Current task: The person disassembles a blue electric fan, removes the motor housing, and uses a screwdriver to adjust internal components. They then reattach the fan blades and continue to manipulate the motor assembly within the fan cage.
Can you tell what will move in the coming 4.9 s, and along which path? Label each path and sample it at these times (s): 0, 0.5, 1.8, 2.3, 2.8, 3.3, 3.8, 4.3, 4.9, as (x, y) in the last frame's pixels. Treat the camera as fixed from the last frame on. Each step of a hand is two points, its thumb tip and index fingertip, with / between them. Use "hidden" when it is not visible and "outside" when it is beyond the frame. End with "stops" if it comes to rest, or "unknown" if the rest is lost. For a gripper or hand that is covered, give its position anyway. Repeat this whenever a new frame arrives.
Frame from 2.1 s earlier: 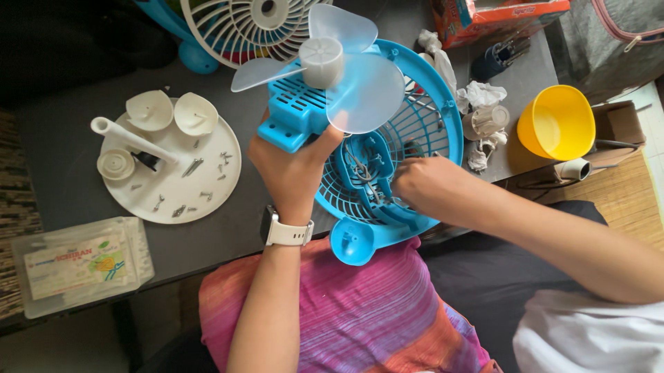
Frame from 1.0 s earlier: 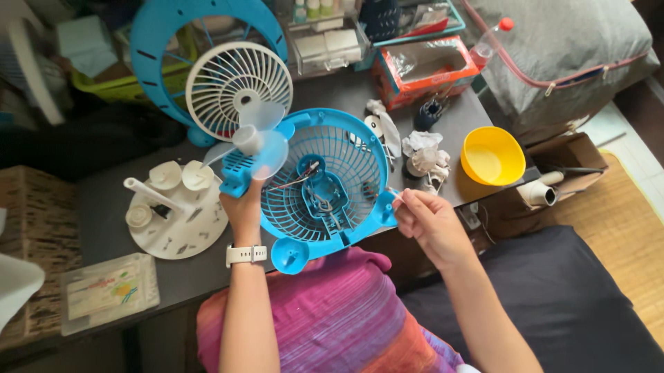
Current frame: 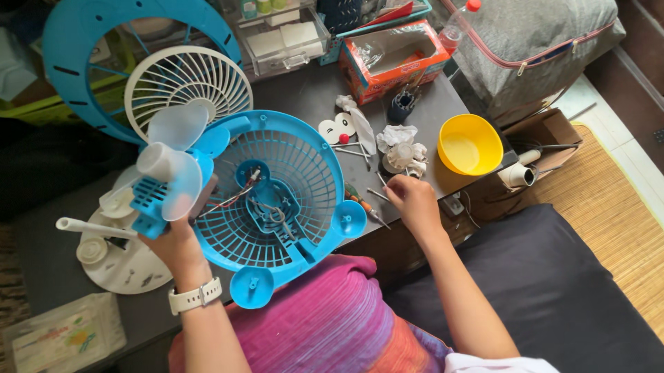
cotton swab with dirty tip: (383, 182) hidden (369, 195) stops
white cotton swab: (345, 145) (340, 144) (473, 161) (459, 154) (438, 153) hidden hidden hidden hidden
left hand: (178, 195)/(173, 196) (175, 202)/(163, 194) (170, 200)/(167, 188) (163, 199)/(166, 185) (171, 197)/(162, 182) (170, 193)/(158, 181) (177, 194)/(168, 182) stops
right hand: (386, 190)/(390, 187) (352, 155)/(350, 151) (475, 162)/(481, 160) (467, 155)/(478, 157) (457, 157)/(459, 152) (253, 209)/(254, 209) (258, 207)/(252, 206) (257, 216)/(235, 205) (249, 224)/(229, 212)

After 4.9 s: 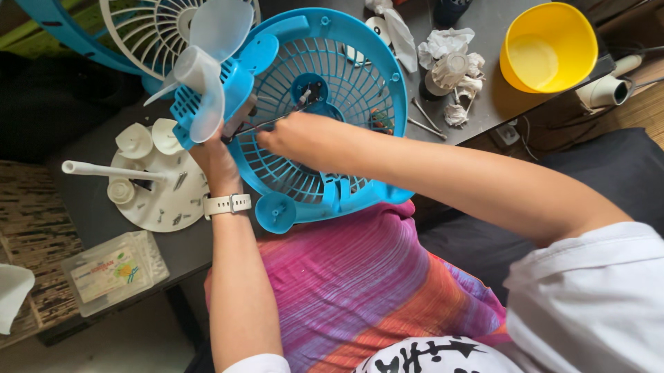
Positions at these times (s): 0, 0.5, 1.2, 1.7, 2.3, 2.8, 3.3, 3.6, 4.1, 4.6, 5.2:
blue fan motor assembly with translucent blades: (205, 86) (204, 86) (211, 82) (215, 79) (207, 80) (196, 81) (199, 73) (199, 76) (196, 76) (200, 76) (206, 78)
left hand: (216, 117)/(207, 102) (217, 117)/(205, 100) (226, 114)/(205, 105) (229, 112)/(201, 109) (231, 107)/(209, 100) (220, 106)/(211, 98) (224, 101)/(209, 94) (221, 102)/(205, 91) (222, 104)/(204, 93) (227, 103)/(207, 103) (230, 105)/(211, 101)
right hand: (295, 148)/(272, 135) (303, 144)/(286, 135) (309, 154)/(291, 142) (310, 155)/(306, 151) (309, 163)/(285, 163) (296, 154)/(276, 151) (292, 146)/(273, 152) (299, 159)/(280, 165) (312, 136)/(296, 127) (323, 152)/(313, 152) (319, 156)/(308, 155)

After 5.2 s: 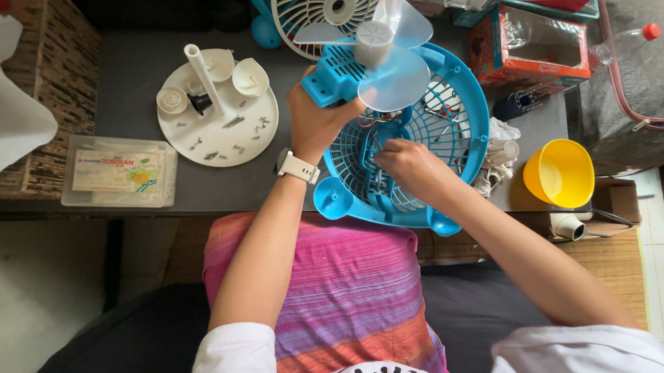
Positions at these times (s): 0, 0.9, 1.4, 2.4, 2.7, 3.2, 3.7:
left hand: (369, 94)/(347, 82) (369, 94)/(345, 80) (372, 95)/(348, 83) (371, 93)/(352, 82) (371, 93)/(351, 84) (372, 95)/(352, 84) (366, 88)/(350, 95)

